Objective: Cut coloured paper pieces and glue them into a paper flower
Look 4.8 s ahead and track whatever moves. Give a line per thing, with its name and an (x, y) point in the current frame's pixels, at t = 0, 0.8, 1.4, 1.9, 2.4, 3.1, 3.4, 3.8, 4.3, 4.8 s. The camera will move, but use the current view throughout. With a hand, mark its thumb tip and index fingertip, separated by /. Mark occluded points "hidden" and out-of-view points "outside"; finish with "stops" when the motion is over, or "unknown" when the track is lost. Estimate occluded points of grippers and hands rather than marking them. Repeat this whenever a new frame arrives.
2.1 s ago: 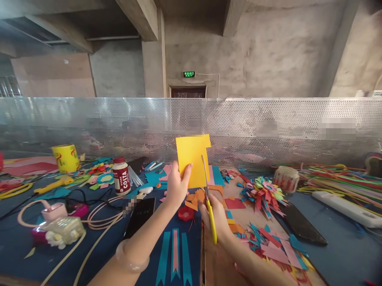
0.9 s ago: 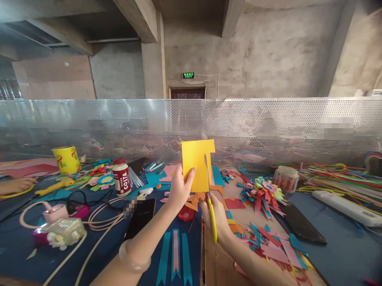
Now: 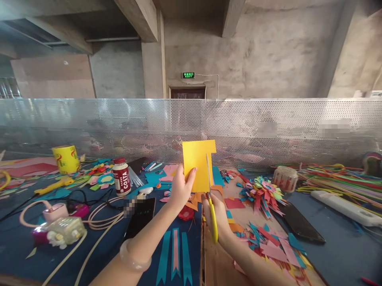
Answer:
yellow paper sheet: (198, 165) (177, 156) (201, 177) (207, 182) (208, 184) (208, 187) (208, 188) (209, 189) (209, 189) (196, 172)
yellow-handled scissors: (211, 199) hidden hidden (254, 210) (254, 210) (252, 212) (251, 213) (251, 213) (251, 213) (244, 208)
left hand: (195, 169)/(195, 165) (174, 159)/(173, 158) (197, 177)/(200, 169) (203, 181)/(204, 178) (205, 183)/(206, 181) (206, 185)/(205, 184) (205, 186)/(205, 185) (206, 187)/(206, 186) (206, 188)/(206, 186) (193, 174)/(195, 172)

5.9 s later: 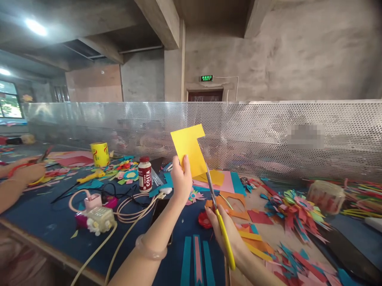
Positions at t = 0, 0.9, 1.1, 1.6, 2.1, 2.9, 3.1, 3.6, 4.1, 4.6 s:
yellow paper sheet: (189, 151) (199, 155) (199, 155) (200, 155) (202, 155) (211, 158) (211, 158) (211, 158) (216, 162) (221, 165)
yellow-handled scissors: (215, 207) (219, 210) (219, 210) (219, 208) (220, 209) (223, 209) (224, 208) (223, 207) (226, 207) (229, 206)
left hand: (187, 158)/(186, 163) (197, 161)/(196, 166) (197, 161)/(195, 167) (197, 161)/(195, 169) (198, 161)/(196, 168) (207, 167)/(206, 171) (207, 166)/(206, 171) (206, 166)/(206, 170) (211, 170)/(208, 176) (214, 173)/(213, 175)
right hand: (207, 208)/(211, 218) (212, 207)/(215, 218) (212, 208)/(215, 219) (212, 208)/(214, 218) (213, 207)/(217, 220) (215, 206)/(215, 215) (217, 205)/(218, 217) (212, 209)/(216, 213) (213, 207)/(215, 210) (219, 200)/(217, 205)

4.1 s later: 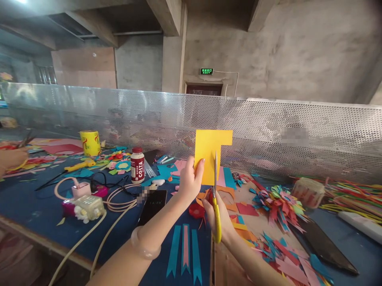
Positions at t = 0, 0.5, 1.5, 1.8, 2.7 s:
yellow paper sheet: (209, 155) (213, 158) (211, 159) (212, 161) (215, 163)
left hand: (203, 162)/(200, 168) (206, 166)/(205, 168) (206, 165)/(204, 170) (208, 166)/(207, 171) (212, 169)/(211, 172)
right hand: (203, 198)/(205, 201) (210, 193)/(208, 197) (210, 192)/(208, 198) (210, 191)/(208, 196) (214, 194)/(209, 196)

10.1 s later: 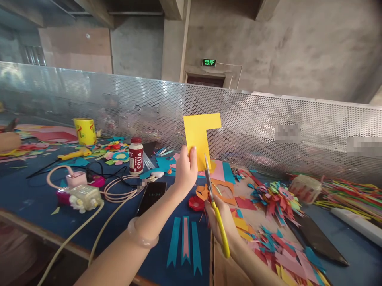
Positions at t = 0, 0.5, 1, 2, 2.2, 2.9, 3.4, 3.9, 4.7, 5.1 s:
yellow paper sheet: (198, 139) (199, 140) (199, 141) (204, 144) (207, 145) (208, 146) (217, 152) (216, 153) (216, 153) (223, 160)
yellow-handled scissors: (213, 202) (214, 202) (213, 202) (214, 200) (215, 201) (216, 203) (219, 203) (220, 201) (217, 200) (221, 201)
left hand: (194, 150)/(193, 158) (196, 151)/(195, 159) (196, 151)/(196, 159) (200, 152)/(199, 160) (203, 154)/(201, 162) (205, 155)/(203, 164) (212, 161)/(212, 168) (212, 161)/(212, 167) (214, 162)/(214, 168) (219, 169)/(218, 175)
right hand: (206, 202)/(208, 209) (208, 203)/(209, 209) (208, 204)/(209, 210) (203, 202)/(207, 208) (205, 201)/(207, 207) (207, 199)/(207, 208) (208, 198)/(208, 204) (213, 196)/(213, 207) (207, 201)/(210, 205) (211, 198)/(212, 203)

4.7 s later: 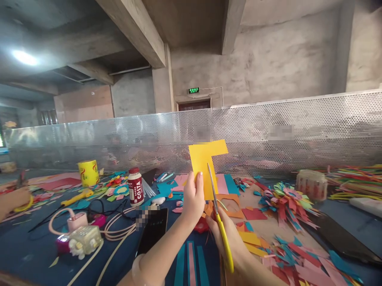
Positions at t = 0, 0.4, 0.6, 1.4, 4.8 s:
yellow paper sheet: (203, 165) (211, 171) (211, 172) (212, 172) (199, 181)
yellow-handled scissors: (218, 214) (221, 213) (222, 213) (222, 213) (228, 201)
left hand: (202, 174)/(204, 180) (209, 180)/(210, 187) (210, 181)/(211, 189) (210, 181)/(212, 187) (193, 183)/(196, 184)
right hand: (207, 217)/(212, 221) (210, 213)/(213, 218) (213, 211)/(215, 218) (214, 208)/(213, 218) (228, 208)/(224, 205)

